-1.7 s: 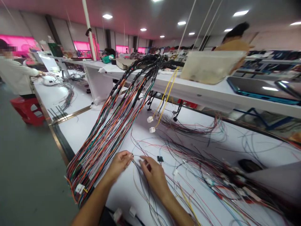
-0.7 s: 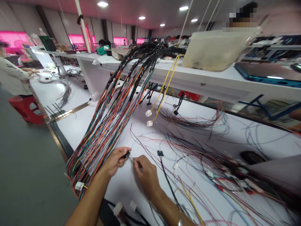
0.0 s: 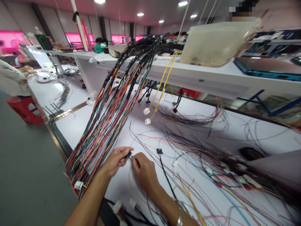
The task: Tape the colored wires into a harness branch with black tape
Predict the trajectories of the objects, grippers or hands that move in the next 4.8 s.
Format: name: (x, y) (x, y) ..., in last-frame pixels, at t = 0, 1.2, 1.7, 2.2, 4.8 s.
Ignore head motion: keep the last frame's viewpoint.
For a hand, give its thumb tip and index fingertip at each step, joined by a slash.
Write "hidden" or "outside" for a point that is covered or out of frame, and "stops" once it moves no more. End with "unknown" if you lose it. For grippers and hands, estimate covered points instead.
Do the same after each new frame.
right hand: (136, 158)/(133, 163) (134, 157)/(132, 159) (132, 158)/(133, 155) (134, 160)/(132, 164) outside

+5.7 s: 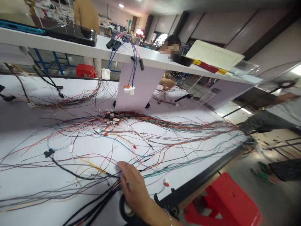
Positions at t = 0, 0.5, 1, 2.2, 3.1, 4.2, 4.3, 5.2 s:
thin blue wire: (118, 176) (71, 200) outside outside outside outside outside outside
right hand: (123, 176)/(117, 166) (67, 216)/(64, 214) outside outside outside outside outside outside

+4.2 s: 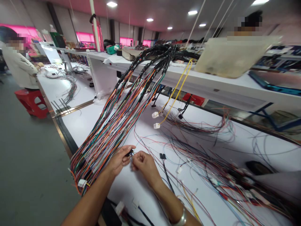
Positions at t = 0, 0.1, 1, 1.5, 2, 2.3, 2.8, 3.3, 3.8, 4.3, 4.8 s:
black connector with attached wires: (130, 153) (130, 152) (132, 154) (134, 154) (130, 150) (128, 149) (122, 147) (126, 148) (126, 148) (127, 149) (128, 150)
thin dark wire: hidden hidden hidden hidden hidden hidden hidden (139, 139) (138, 150) (142, 158) (136, 150)
left hand: (132, 147)/(135, 147) (132, 147)/(135, 147) (135, 147)/(137, 149) (136, 148)/(138, 150) (132, 144)/(134, 144) (128, 142)/(131, 143) (124, 142)/(125, 142) (127, 142)/(129, 143) (129, 142)/(131, 141) (129, 142)/(130, 140) (131, 144)/(132, 146)
right hand: (133, 157)/(133, 161) (133, 156)/(133, 161) (134, 156)/(134, 161) (135, 157)/(135, 159) (133, 159)/(134, 163) (133, 156)/(130, 157) (153, 172)/(151, 181) (140, 138)/(138, 144) (140, 149)/(138, 156) (146, 157)/(145, 163) (140, 150)/(138, 152)

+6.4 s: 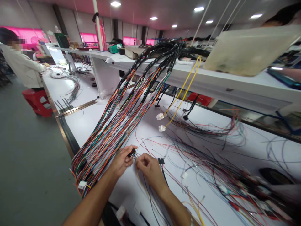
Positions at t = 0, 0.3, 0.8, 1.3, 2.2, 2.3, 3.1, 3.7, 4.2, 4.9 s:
black connector with attached wires: (132, 153) (132, 153) (133, 154) (135, 154) (128, 151) (127, 151) (126, 154) (127, 156) (130, 155) (132, 154)
thin red wire: hidden hidden hidden hidden hidden hidden hidden (182, 179) (236, 186) (146, 151)
left hand: (133, 146)/(137, 147) (134, 147)/(137, 147) (135, 147)/(137, 148) (136, 147)/(138, 149) (128, 143)/(132, 145) (128, 143)/(132, 145) (127, 145)/(128, 147) (130, 148)/(130, 150) (133, 148)/(135, 150) (134, 147)/(136, 146)
right hand: (138, 160)/(139, 166) (138, 162)/(139, 166) (138, 161)/(137, 165) (137, 159)/(136, 164) (180, 180)/(175, 183) (182, 209)/(172, 206) unknown

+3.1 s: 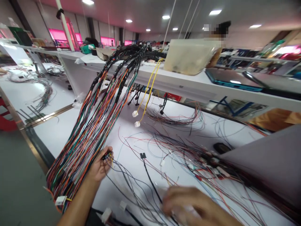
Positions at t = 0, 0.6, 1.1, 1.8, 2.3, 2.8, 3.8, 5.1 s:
black connector with attached wires: (107, 156) (109, 158) (112, 156) (113, 155) (116, 155) (115, 155) (117, 155) (108, 152)
thin red wire: hidden (160, 167) (191, 162) (126, 148) (134, 155) (121, 163) (118, 160) hidden
left hand: (108, 146)/(110, 149) (111, 149)/(112, 151) (114, 149)/(116, 150) (115, 148)/(118, 146) (118, 149)/(121, 147) (117, 147)/(121, 150) (118, 148)/(122, 151) (107, 144)/(112, 144)

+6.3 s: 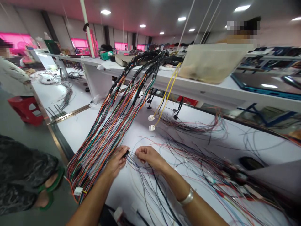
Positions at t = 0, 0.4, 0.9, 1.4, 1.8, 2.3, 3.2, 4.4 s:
thin dark wire: (135, 153) (133, 156) (132, 157) (132, 157) (132, 156) (132, 156) stops
right hand: (137, 153)/(135, 157) (134, 156)/(134, 161) (132, 156)/(133, 162) (132, 156)/(132, 162) (132, 156)/(132, 161) (131, 154)/(131, 160) (133, 159)/(133, 164) (133, 159)/(133, 164)

